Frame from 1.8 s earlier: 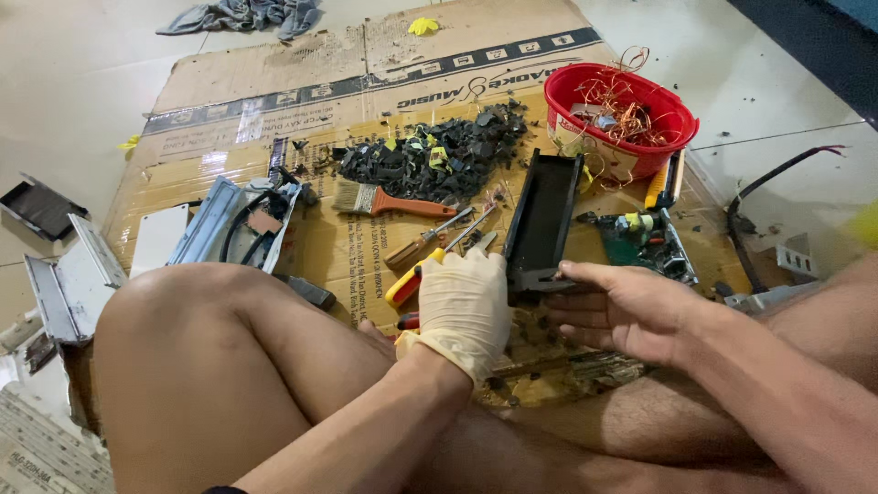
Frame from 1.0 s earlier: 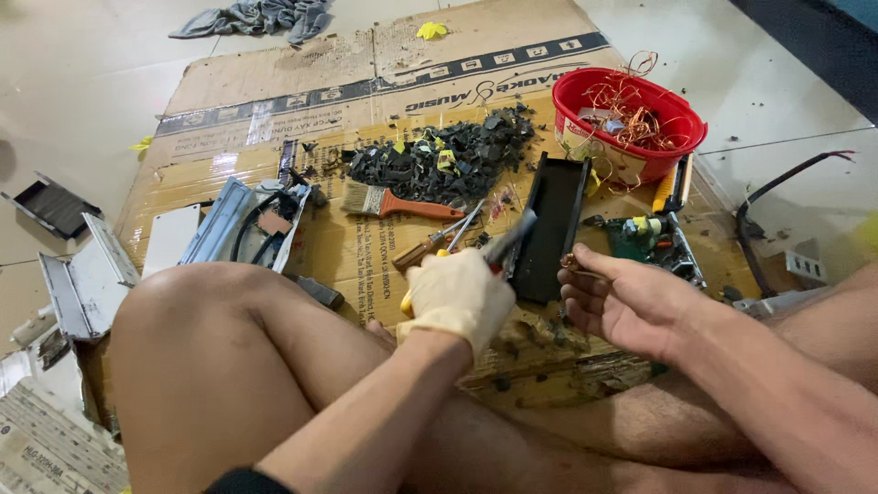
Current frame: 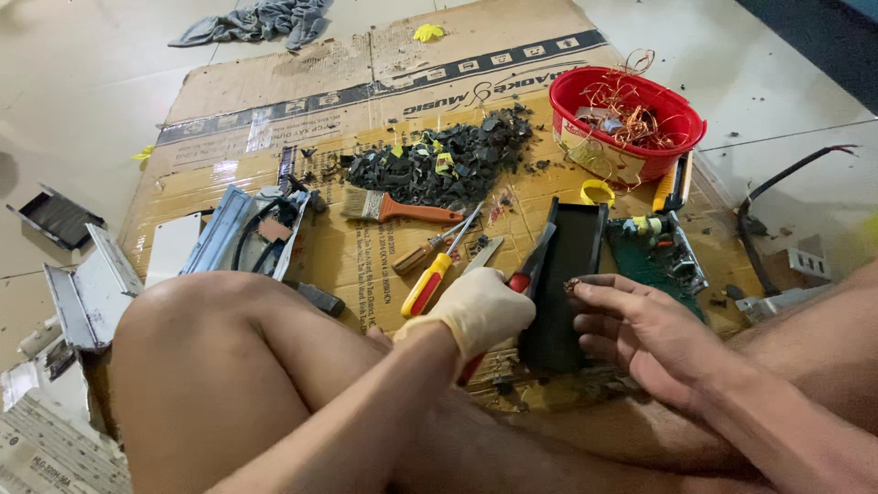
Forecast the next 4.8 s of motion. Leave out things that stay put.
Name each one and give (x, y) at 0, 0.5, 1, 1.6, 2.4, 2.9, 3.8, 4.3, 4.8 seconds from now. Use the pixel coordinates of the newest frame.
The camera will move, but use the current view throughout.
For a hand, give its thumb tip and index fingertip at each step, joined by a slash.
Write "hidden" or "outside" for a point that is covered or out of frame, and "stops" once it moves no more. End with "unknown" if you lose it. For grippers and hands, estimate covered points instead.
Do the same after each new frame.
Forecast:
red and black pliers: (517, 283) (519, 287) (527, 285) (531, 292) (513, 296) (508, 286) (545, 275) (544, 270) (552, 272)
small copper wire coil: (572, 287) (576, 265) (569, 258) (566, 265) (556, 265) (549, 266) (551, 241) hidden hidden
left hand: (510, 313)/(518, 319) (521, 317)/(519, 333) (528, 317)/(521, 315) (544, 324)/(516, 313) (519, 332)/(501, 277) (514, 313)/(492, 285) (557, 315)/(559, 325) (556, 300)/(565, 315) (586, 300)/(566, 318)
right hand: (581, 290)/(577, 283) (581, 273)/(580, 266) (579, 267)/(571, 260) (576, 281)/(574, 277) (568, 287)/(562, 293) (574, 253)/(555, 278) (487, 378)/(483, 329) (499, 362)/(501, 318) (496, 350)/(517, 342)

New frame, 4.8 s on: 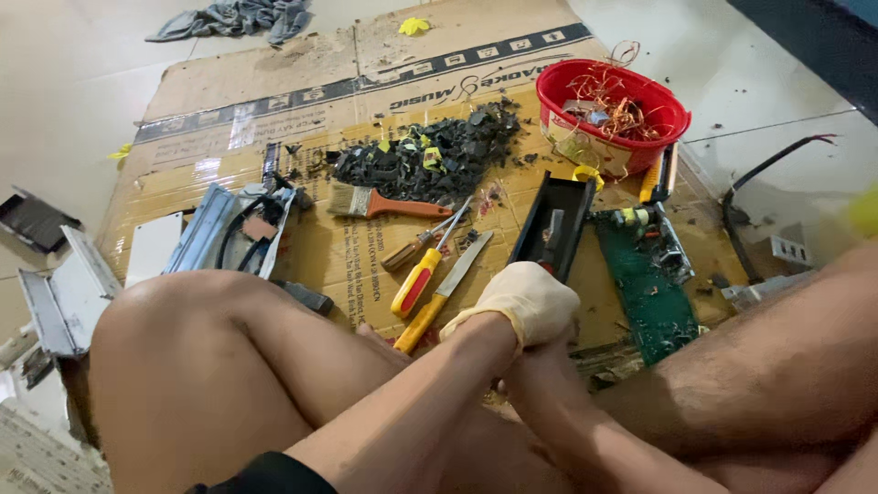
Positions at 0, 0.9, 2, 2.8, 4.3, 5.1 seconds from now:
red and black pliers: (545, 268) (518, 258) (507, 276) (505, 272) (528, 272) (492, 274)
left hand: (579, 295)/(560, 313) (514, 291)/(508, 246) (523, 328)/(502, 276) (522, 303)/(503, 287) (535, 296)/(534, 332) (487, 288)/(486, 255)
right hand: (490, 348)/(512, 339) (606, 223)/(570, 261) (565, 266)/(555, 273) (561, 284)/(533, 303) (502, 360)/(466, 366) (539, 260)/(546, 277)

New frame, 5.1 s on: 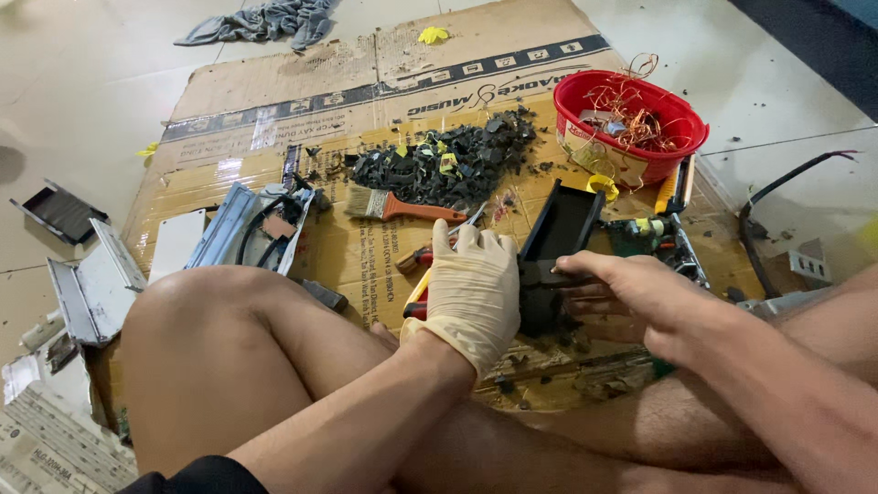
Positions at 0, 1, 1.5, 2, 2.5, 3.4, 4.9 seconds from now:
red and black pliers: (505, 276) (477, 265) (447, 262) (433, 266) stops
small copper wire coil: hidden (563, 268) (551, 270) (541, 270) (538, 283) (530, 284) (538, 268)
left hand: (499, 290)/(499, 257) (469, 261)/(471, 246) (487, 273)/(468, 265) (536, 274)/(530, 283) (528, 284)/(534, 280) (538, 289)/(538, 273) (535, 278)/(537, 260)
right hand: (553, 262)/(558, 280) (566, 267)/(562, 279) (557, 266)/(561, 260) (547, 268)/(547, 260) (536, 294)/(536, 277) (537, 288)/(535, 281) (542, 274)/(541, 267)

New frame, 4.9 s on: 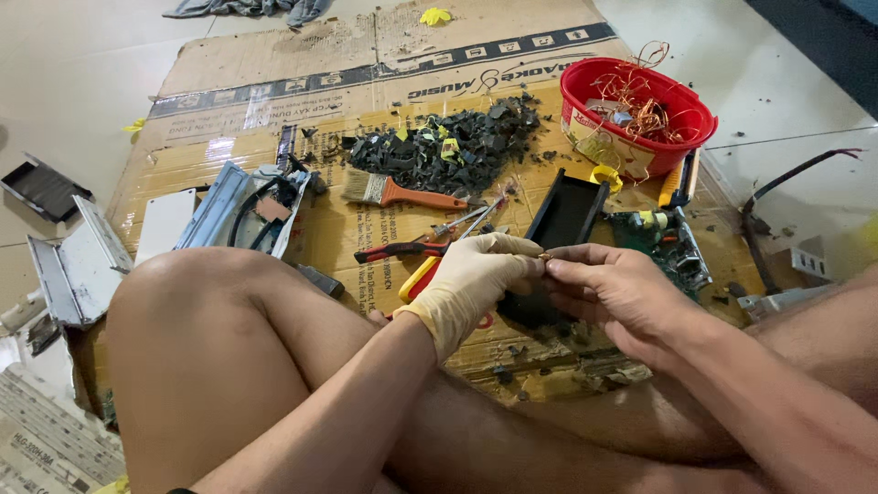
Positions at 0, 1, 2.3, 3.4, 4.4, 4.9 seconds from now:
red and black pliers: (434, 254) (434, 254) (435, 250) (526, 236) (515, 267) (522, 275)
small copper wire coil: (543, 258) (530, 266) (551, 247) (563, 218) (556, 238) (559, 241)
left hand: (540, 268)/(542, 250) (524, 267)/(523, 256) (430, 258)/(418, 245) (539, 277)/(516, 275) (525, 300)/(496, 287) (534, 283)/(506, 293)
right hand: (548, 264)/(547, 257) (530, 271)/(535, 264) (563, 250)/(558, 244) (573, 228)/(576, 212) (564, 244)/(564, 238) (570, 246)/(571, 242)

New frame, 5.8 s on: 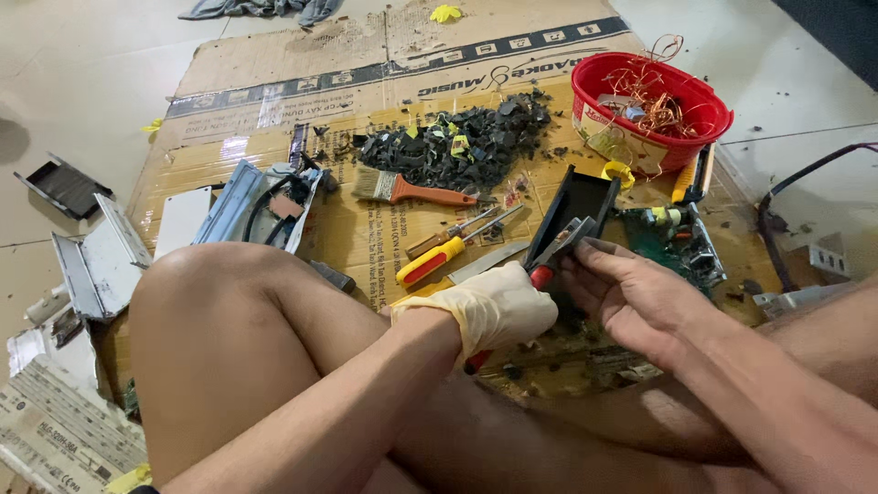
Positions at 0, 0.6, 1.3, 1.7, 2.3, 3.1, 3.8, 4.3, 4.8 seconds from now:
red and black pliers: (536, 276) (524, 278) (504, 268) (504, 273) (547, 263) (549, 257) (562, 263) (546, 260) (547, 268)
small copper wire coil: (571, 237) (565, 254) (561, 261) (559, 260) (563, 226) hidden hidden (573, 222) (569, 238)
left hand: (539, 292)/(513, 313) (540, 316)/(505, 284) (512, 309)/(497, 258) (512, 318)/(493, 267) (562, 290)/(535, 302) (571, 296)/(554, 304) (584, 295)/(569, 302) (554, 277)/(543, 295) (563, 283)/(541, 296)
right hand: (579, 246)/(578, 241) (593, 238)/(577, 251) (567, 254)/(564, 259) (565, 251)/(560, 260) (499, 376)/(454, 334) (498, 359)/(490, 310) (522, 346)/(516, 330) (602, 273)/(584, 283) (580, 250)/(576, 250)

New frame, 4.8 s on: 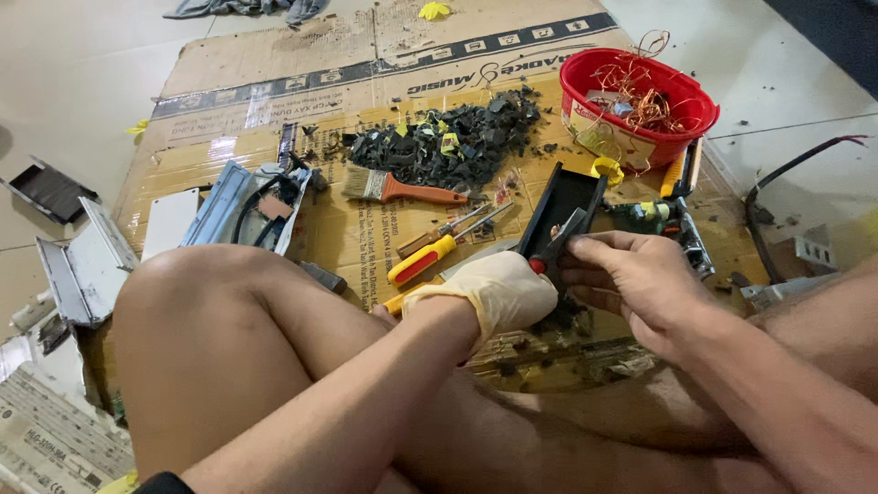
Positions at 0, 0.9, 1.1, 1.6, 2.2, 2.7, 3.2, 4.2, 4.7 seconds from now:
red and black pliers: (536, 263) (520, 267) (497, 265) (426, 238) (447, 242) (447, 242) (447, 242) (447, 242) (438, 242)
small copper wire coil: (558, 233) (561, 247) (558, 259) (571, 276) (575, 281) (563, 271) (563, 272) (564, 264) (564, 260)
long black casing tray: (560, 235) (560, 235) (560, 235) (560, 235) (562, 249) (554, 252) stops
left hand: (552, 278)/(531, 291) (522, 292)/(502, 283) (497, 277)/(485, 258) (431, 259)/(408, 247) (534, 286)/(518, 284) (556, 277)/(558, 272) (549, 272)/(555, 277) (571, 281)/(573, 266) (442, 272)/(418, 253)
right hand: (569, 245)/(565, 245) (599, 220)/(564, 256) (564, 248)/(553, 264) (578, 278)/(549, 264) (587, 283)/(569, 268) (568, 273)/(569, 254) (569, 270)/(572, 263) (573, 261)/(566, 273) (570, 263)/(565, 257)

